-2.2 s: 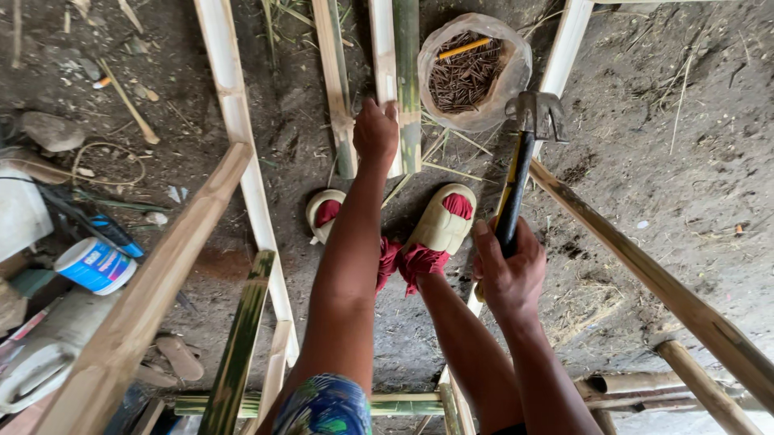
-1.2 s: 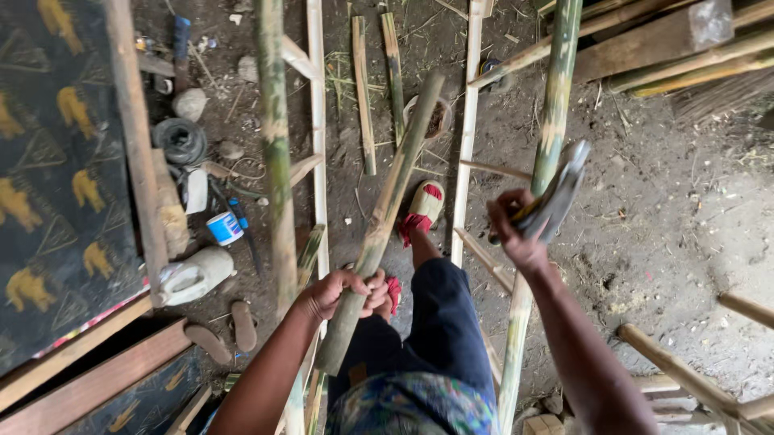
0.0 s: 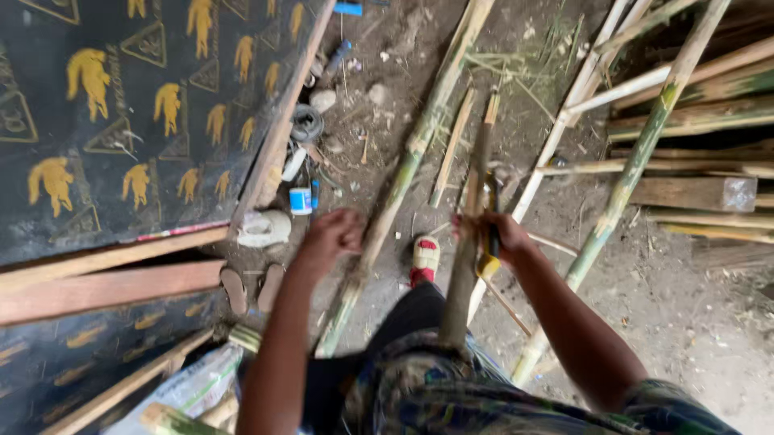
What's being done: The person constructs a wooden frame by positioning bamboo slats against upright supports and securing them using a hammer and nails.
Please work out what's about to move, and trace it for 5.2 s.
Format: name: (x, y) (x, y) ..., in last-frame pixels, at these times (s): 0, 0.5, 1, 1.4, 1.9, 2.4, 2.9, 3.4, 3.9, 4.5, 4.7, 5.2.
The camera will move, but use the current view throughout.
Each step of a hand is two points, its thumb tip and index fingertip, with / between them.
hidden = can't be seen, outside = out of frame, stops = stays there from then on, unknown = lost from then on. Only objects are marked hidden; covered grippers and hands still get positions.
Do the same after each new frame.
claw hammer with yellow-black handle: (490, 217) (499, 220) (413, 312) outside outside outside outside outside outside outside outside outside
short split bamboo slat: (469, 230) (469, 237) (383, 296) (369, 308) (433, 272) (354, 282) outside outside outside outside outside outside
left hand: (353, 214)/(364, 226) (438, 252)/(430, 276) (344, 339)/(343, 334) (323, 329)/(325, 319) (379, 290)/(387, 268) (321, 304)/(320, 296) outside outside outside outside outside (279, 412)/(276, 413)
right hand: (478, 217)/(465, 213) (485, 211)/(461, 215) (410, 300)/(404, 284) outside outside outside outside outside outside outside outside outside

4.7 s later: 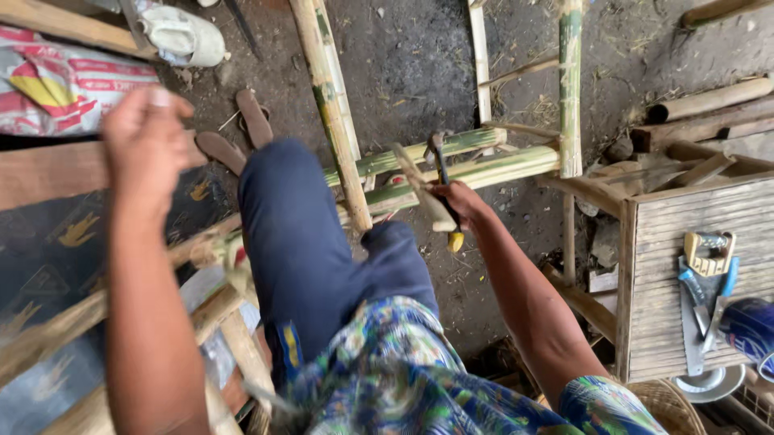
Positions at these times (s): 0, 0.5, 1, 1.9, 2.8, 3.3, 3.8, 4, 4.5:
claw hammer with yellow-black handle: (445, 185) (395, 162) (380, 167) (395, 181) (396, 179) (396, 178) (395, 177) (387, 178) (383, 177)
short split bamboo slat: (421, 187) (380, 173) (375, 178) (361, 184) (359, 187) (352, 182) (353, 176) (355, 186) (368, 156)
left hand: (169, 92)/(186, 115) (320, 170)/(321, 178) (363, 185)/(366, 196) (359, 175)/(365, 183) (354, 183)/(361, 188) (348, 194)/(358, 198) (360, 191)/(362, 197) stops
right hand: (429, 189)/(422, 193) (381, 170)/(382, 175) (367, 174)/(369, 178) (391, 186)/(403, 190) (393, 184)/(402, 188) (392, 184)/(401, 188) (391, 184)/(403, 187) (387, 184)/(395, 186) (383, 185)/(391, 187)

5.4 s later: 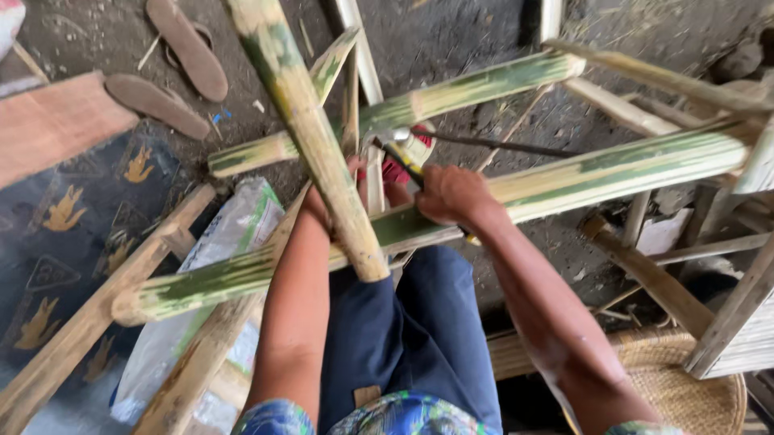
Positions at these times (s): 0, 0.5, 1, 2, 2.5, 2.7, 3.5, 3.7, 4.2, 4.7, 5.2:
claw hammer with yellow-black handle: (418, 179) (427, 170) (431, 167) (438, 154) (440, 149) (437, 148) (438, 102) (410, 108) (407, 137) (403, 122) (443, 195)
short split bamboo slat: (351, 127) (353, 124) (363, 142) (368, 146) (373, 142) (372, 143) (377, 143) (373, 136) (374, 148) stops
left hand: (365, 150)/(369, 146) (367, 152)/(377, 153) (376, 172)/(378, 171) (377, 171)/(384, 170) (382, 176)/(388, 179) (380, 168)/(385, 174) (390, 166)/(386, 173) (387, 154)/(383, 160) (384, 159)/(381, 163) (394, 173)/(397, 178) (384, 173)/(385, 169)
right hand: (422, 189)/(435, 186) (429, 186)/(441, 177) (423, 184)/(444, 184) (424, 166)/(449, 170) (424, 164)/(449, 167) (419, 166)/(444, 165) (426, 107)/(429, 113) (405, 104)/(406, 100) (395, 137)/(400, 138) (399, 127)/(403, 129) (443, 208)/(434, 173)

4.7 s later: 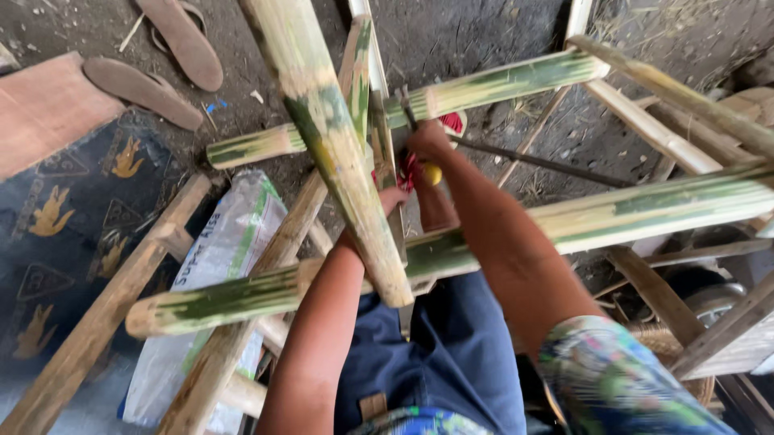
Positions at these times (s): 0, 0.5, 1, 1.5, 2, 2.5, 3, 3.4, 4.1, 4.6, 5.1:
claw hammer with yellow-black handle: (417, 133) (474, 258) (469, 313) (455, 320) (544, 319) (477, 303) (469, 304) (424, 351) (421, 351) (432, 356) (440, 348)
short split bamboo slat: (388, 169) (389, 169) (388, 173) (388, 165) (395, 203) stops
left hand: (407, 192)/(410, 194) (398, 193)/(397, 186) (404, 187)/(388, 186) (392, 176)/(388, 175) (310, 189)/(316, 174) (427, 311)/(435, 281) (407, 296)/(422, 286) (416, 313)/(422, 324) (416, 316)/(420, 330) (429, 318)/(429, 332) (441, 327)/(442, 329)
right hand: (413, 139)/(417, 140) (475, 275)/(465, 231) (464, 330)/(461, 296) (456, 334)/(453, 298) (516, 333)/(517, 324) (446, 326)/(448, 316) (458, 334)/(464, 323) outside outside outside (460, 416)/(468, 370)

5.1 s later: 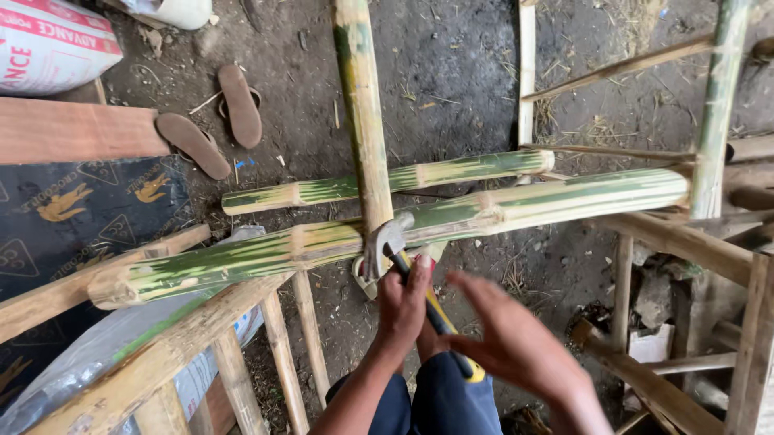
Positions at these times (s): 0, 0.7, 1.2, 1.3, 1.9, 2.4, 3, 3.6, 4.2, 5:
claw hammer with yellow-black handle: (423, 300) (489, 285) (507, 285) (504, 285) (452, 260) (485, 266) (441, 273) (453, 301) (437, 286) (450, 242)
thin metal nail: hidden (446, 276) (450, 277) (454, 273) hidden hidden (388, 216) (392, 216) (389, 220) (386, 226)
left hand: (424, 263)/(425, 286) (432, 259)/(449, 242) (426, 253)/(436, 253) (436, 271)/(439, 268) (417, 271)/(421, 269) (392, 215)/(389, 211) (387, 216)/(387, 212) (386, 217)/(386, 214) (388, 217)/(389, 215) (370, 232)/(351, 206)
right hand: (445, 327)/(451, 261) (448, 286)/(450, 281) (471, 283)/(467, 286) (470, 284)/(468, 286) (441, 281)/(447, 275) (479, 315)/(470, 299) (455, 314)/(451, 309) (449, 320)/(445, 311) (446, 317)/(446, 313) (462, 266)/(455, 290)

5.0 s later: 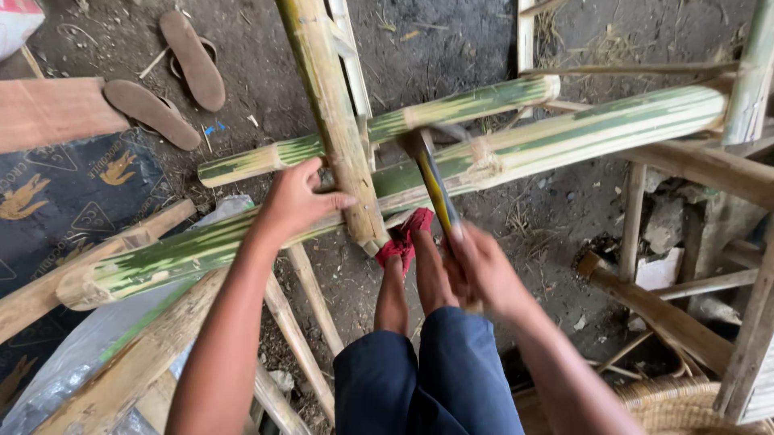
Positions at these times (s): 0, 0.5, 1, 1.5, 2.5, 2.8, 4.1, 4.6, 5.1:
claw hammer with yellow-black handle: (441, 205) (421, 192) (452, 260) (476, 321) (468, 277) (421, 221) (420, 204) (447, 210) (433, 216)
thin metal nail: hidden hidden hidden hidden hidden hidden (378, 236) (399, 248) (345, 167)
left hand: (351, 201)/(327, 173) (351, 203)/(342, 192) (350, 200)/(345, 191) (352, 199)/(343, 195) (358, 196)/(328, 197) (357, 194)/(338, 191) (358, 224)/(370, 199) (398, 262)/(403, 248) (346, 174)/(348, 164)
right hand: (456, 231)/(451, 257) (436, 201)/(445, 233) (460, 293)/(459, 287) (441, 270)/(445, 261) (448, 270)/(440, 267) (437, 265)/(442, 255) (391, 247)/(393, 244) (413, 260)/(414, 255) (437, 259)/(424, 255)

